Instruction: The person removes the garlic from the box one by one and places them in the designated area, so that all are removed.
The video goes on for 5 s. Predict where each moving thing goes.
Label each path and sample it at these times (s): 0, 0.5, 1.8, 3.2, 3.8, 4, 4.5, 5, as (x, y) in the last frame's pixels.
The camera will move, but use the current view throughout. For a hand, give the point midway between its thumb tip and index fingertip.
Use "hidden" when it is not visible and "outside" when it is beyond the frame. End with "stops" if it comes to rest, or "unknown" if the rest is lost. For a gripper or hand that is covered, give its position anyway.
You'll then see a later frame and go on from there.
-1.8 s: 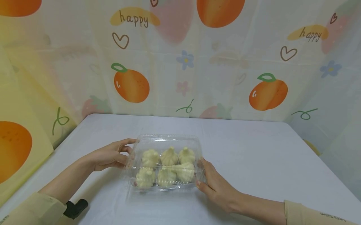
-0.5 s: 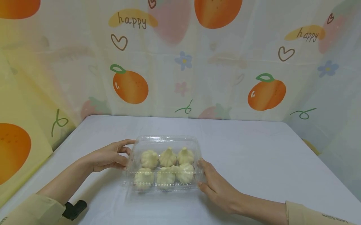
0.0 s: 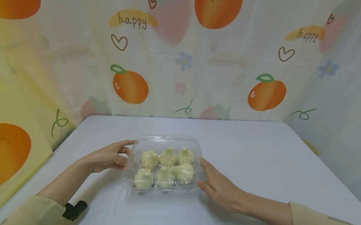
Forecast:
clear plastic clamshell box: (165, 164) (165, 163) (165, 155) (167, 161) stops
left hand: (132, 151) (132, 152) (132, 152) (133, 152) (133, 152) (134, 152) (137, 143) (141, 145)
right hand: (196, 167) (197, 158) (193, 116) (194, 129) (195, 130) (197, 127) (195, 118) (183, 130)

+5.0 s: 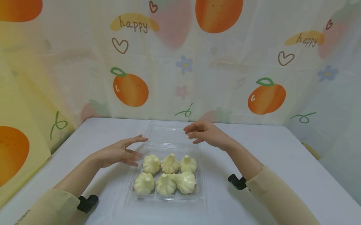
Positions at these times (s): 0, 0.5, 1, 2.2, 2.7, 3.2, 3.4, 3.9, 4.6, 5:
white garlic bulb: (186, 182) (186, 182) (186, 182) (186, 183) (186, 183) (186, 182) (187, 180) (189, 172) (198, 154) (205, 144)
right hand: (183, 133) (176, 156) (177, 171) (183, 183) (183, 185) (182, 183) (183, 181) (186, 173) (196, 154) (203, 144)

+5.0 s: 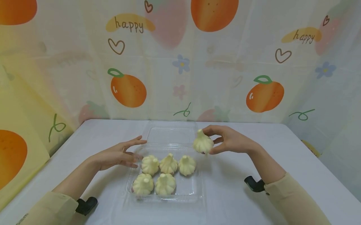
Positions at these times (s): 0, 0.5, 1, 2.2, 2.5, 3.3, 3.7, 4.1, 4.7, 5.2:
white garlic bulb: (203, 143) (211, 134) (221, 129) (232, 137) (232, 138) stops
right hand: (201, 143) (208, 134) (217, 129) (228, 136) (228, 137) (227, 140) (226, 140) stops

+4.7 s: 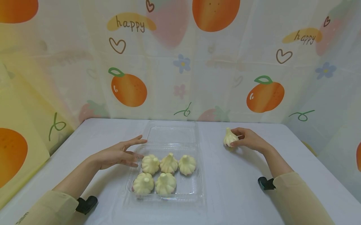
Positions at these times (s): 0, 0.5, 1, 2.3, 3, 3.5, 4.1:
right hand: (225, 138) (225, 137) (227, 134) (190, 142) (169, 167) (162, 176) (160, 178)

